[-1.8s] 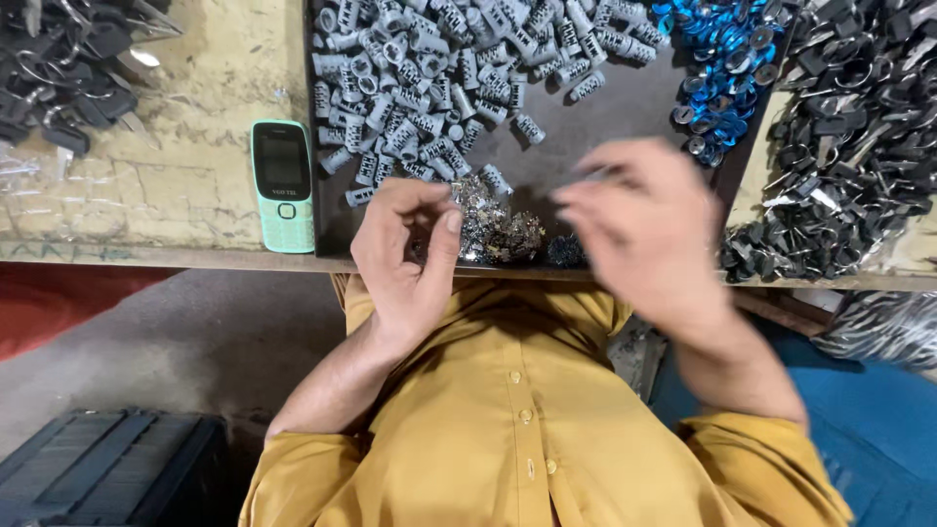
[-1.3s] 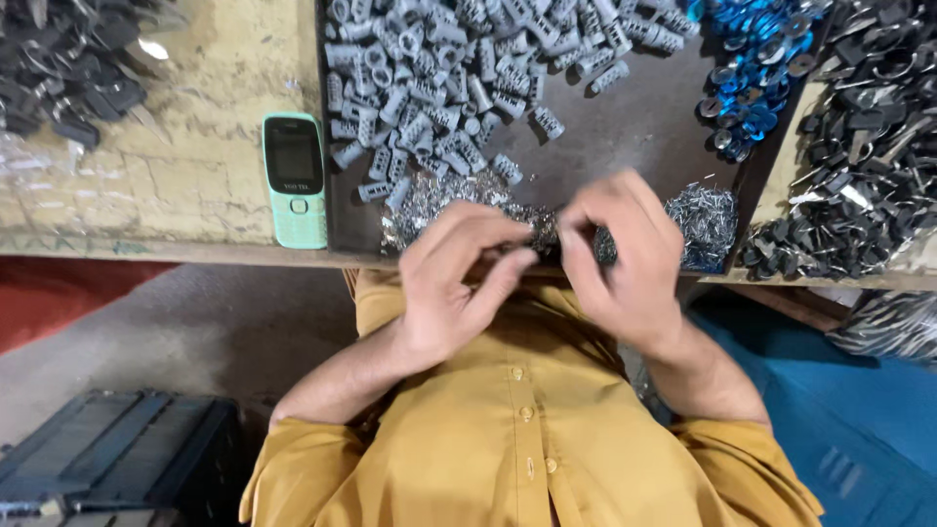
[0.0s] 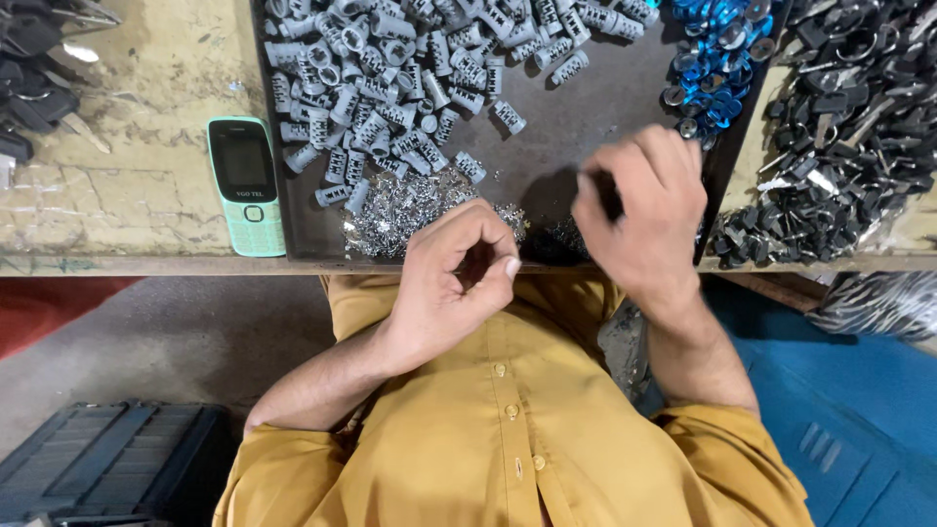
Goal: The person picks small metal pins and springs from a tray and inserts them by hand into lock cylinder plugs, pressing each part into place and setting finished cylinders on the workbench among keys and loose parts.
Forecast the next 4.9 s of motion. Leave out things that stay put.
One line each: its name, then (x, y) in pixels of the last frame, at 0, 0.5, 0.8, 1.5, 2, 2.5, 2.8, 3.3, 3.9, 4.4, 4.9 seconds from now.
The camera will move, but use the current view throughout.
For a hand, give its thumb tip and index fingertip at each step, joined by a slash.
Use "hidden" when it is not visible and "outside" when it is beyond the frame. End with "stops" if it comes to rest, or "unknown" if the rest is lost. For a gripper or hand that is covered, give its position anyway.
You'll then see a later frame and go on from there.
left hand: (511, 264)/(500, 260) (556, 261)/(552, 263) (560, 271)/(550, 269) (542, 254)/(536, 254) (553, 260)/(542, 261) (578, 253)/(574, 260) (575, 251)/(573, 256) (587, 256)/(581, 259) (654, 257)/(647, 262) (686, 256)/(676, 260) (689, 256)/(680, 258)
right hand: (584, 182)/(590, 174) (579, 267)/(583, 256) (581, 272)/(583, 260) (674, 235)/(686, 225) (703, 219)/(712, 221) (591, 265)/(610, 262) (589, 262)/(608, 258) (592, 260)/(612, 261) (654, 265)/(673, 267) (679, 266)/(699, 266) (683, 264)/(706, 262)

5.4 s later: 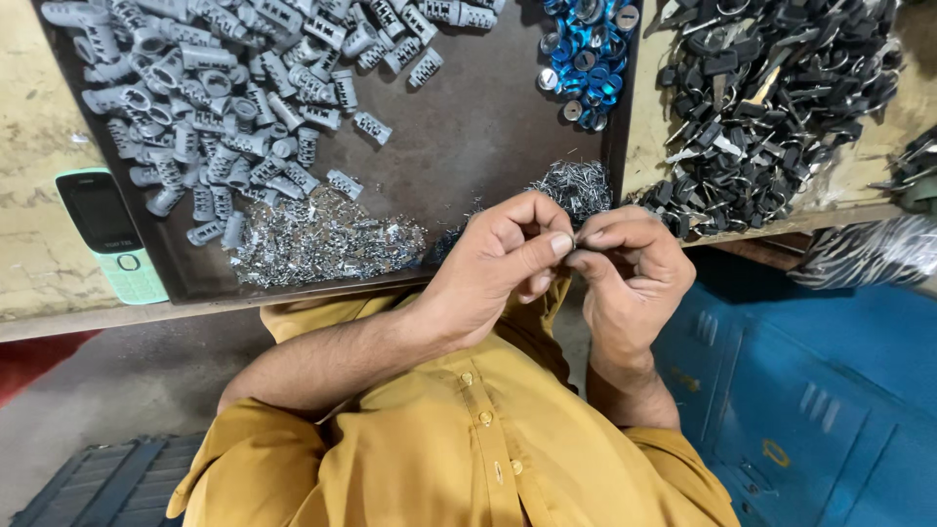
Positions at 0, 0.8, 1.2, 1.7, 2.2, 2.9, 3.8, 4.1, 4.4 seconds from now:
gray slotted lock cylinder plug: (372, 127) (409, 198) (427, 234) (448, 265) (434, 282) (434, 281) hidden hidden hidden
left hand: (564, 238)/(559, 245) (348, 251)/(347, 261) (376, 249)/(377, 256) (396, 272)/(401, 275) (414, 287)/(389, 290) (412, 285)/(388, 282) (389, 250)/(378, 246) (383, 247)/(377, 242) (404, 265)/(393, 253)
right hand: (575, 246)/(601, 239) (337, 121)/(305, 93) (420, 242)/(423, 224) (433, 261)/(435, 245) (428, 269)/(419, 264) (424, 278)/(427, 262) (444, 212)/(447, 176) (563, 36)/(548, 30) (504, 198)/(481, 178)

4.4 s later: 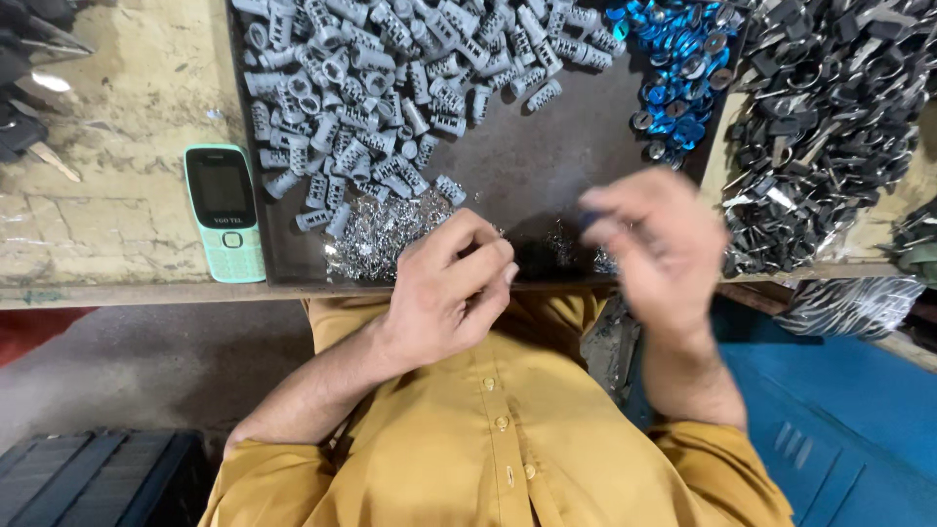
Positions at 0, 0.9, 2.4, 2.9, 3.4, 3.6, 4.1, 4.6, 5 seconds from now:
gray slotted lock cylinder plug: hidden (537, 273) (538, 258) (521, 266) (516, 271) (514, 273) (486, 266) (527, 301) (525, 298)
blue round lock cap: (590, 220) (544, 268) (545, 260) (533, 269) (537, 290) (531, 270) (498, 272) (518, 288) (536, 303)
black-headed keys on a ring: hidden hidden (768, 227) (578, 282) (548, 288) (555, 261) (571, 305) (599, 283) (597, 274)
left hand: (511, 271)/(508, 258) (536, 284)/(525, 280) (546, 261)/(551, 246) (533, 276)/(538, 251) (520, 297)/(542, 272) (525, 286)/(527, 257) (490, 269)/(502, 258) (515, 294)/(536, 297) (516, 293)/(534, 299)
right hand: (604, 221)/(594, 201) (551, 280)/(553, 261) (809, 232)/(825, 210) (603, 282)/(612, 267) (553, 282)/(565, 271) (546, 273)/(540, 229) (539, 304)/(536, 268) (508, 322)/(542, 283) (502, 330)/(542, 282)

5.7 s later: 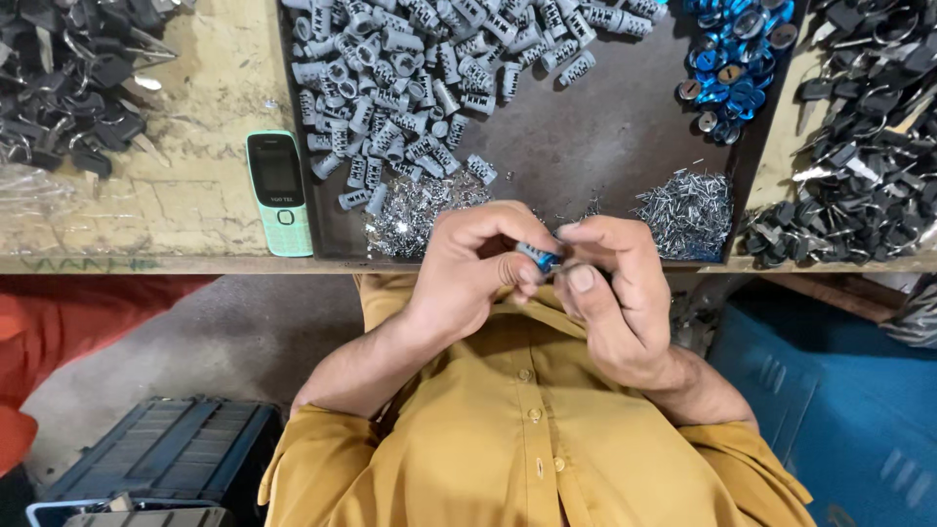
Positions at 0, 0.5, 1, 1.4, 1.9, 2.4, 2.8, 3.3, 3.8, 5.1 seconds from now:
gray slotted lock cylinder plug: (533, 255) (574, 194) (571, 155) (568, 121) stops
blue round lock cap: (546, 262) (592, 192) (588, 150) (585, 116) stops
black-headed keys on a ring: (581, 269) (600, 180) (620, 89) stops
left hand: (547, 266)/(547, 251) (539, 267)/(521, 216) (461, 220)/(452, 209) (524, 287)/(526, 282) (529, 262)/(524, 259) (519, 249)/(507, 249) (558, 254)/(553, 255) (562, 256)/(559, 259) (558, 254)/(554, 257) (564, 264)/(560, 265)
right hand: (578, 274)/(575, 234) (578, 205)/(566, 166) (508, 177)/(506, 167) (532, 285)/(540, 281) (608, 191)/(628, 170) (642, 133)/(651, 128) (583, 245)/(588, 242) (570, 251)/(586, 248) (576, 254)/(586, 243) (587, 267)/(592, 254)

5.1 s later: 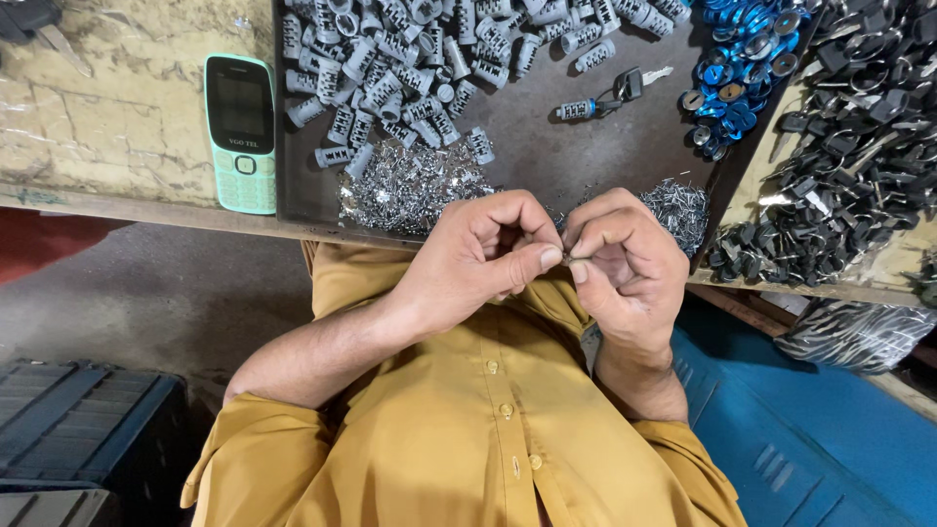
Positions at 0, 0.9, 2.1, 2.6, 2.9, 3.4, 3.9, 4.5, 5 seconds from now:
left hand: (555, 256)/(548, 257) (553, 263)/(550, 256) (555, 246)/(548, 240) (555, 250)/(550, 246) (555, 246)/(548, 244) (551, 241)/(544, 238) (550, 245)/(544, 243) (581, 261)/(567, 263) (576, 257)/(569, 258)
right hand: (574, 262)/(581, 250) (565, 261)/(581, 252) (566, 250)/(579, 235) (569, 244)/(578, 233) (573, 244)/(581, 229) (644, 223)/(655, 208) (696, 247)/(706, 243) (601, 281)/(615, 282) (579, 267)/(602, 265)

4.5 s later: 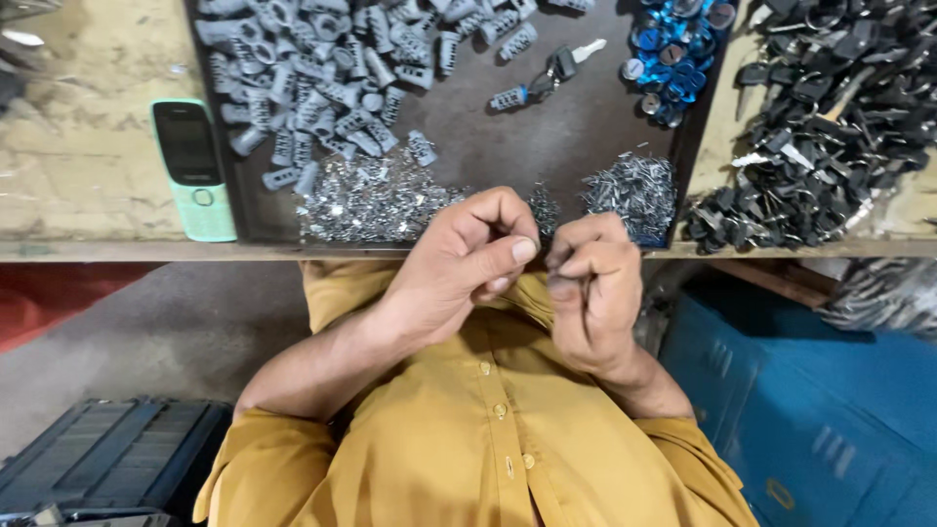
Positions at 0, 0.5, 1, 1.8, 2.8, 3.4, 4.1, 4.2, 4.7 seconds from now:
gray slotted lock cylinder plug: (422, 148) (422, 148) (422, 148) (422, 148) (422, 148) hidden hidden hidden (500, 226)
left hand: (529, 247)/(517, 251) (520, 243)/(516, 246) (521, 241)/(514, 241) (525, 244)/(517, 241) (396, 216)/(394, 220) (415, 204)/(406, 211) (414, 209)/(409, 211) (419, 210)/(413, 211) (467, 234)/(462, 234)
right hand: (556, 265)/(571, 265) (532, 254)/(554, 249) (530, 249)/(553, 243) (531, 246)/(560, 243) (486, 174)/(495, 154) (465, 146)/(455, 113) (499, 108)/(494, 68) (506, 101)/(497, 57) (485, 231)/(486, 204)

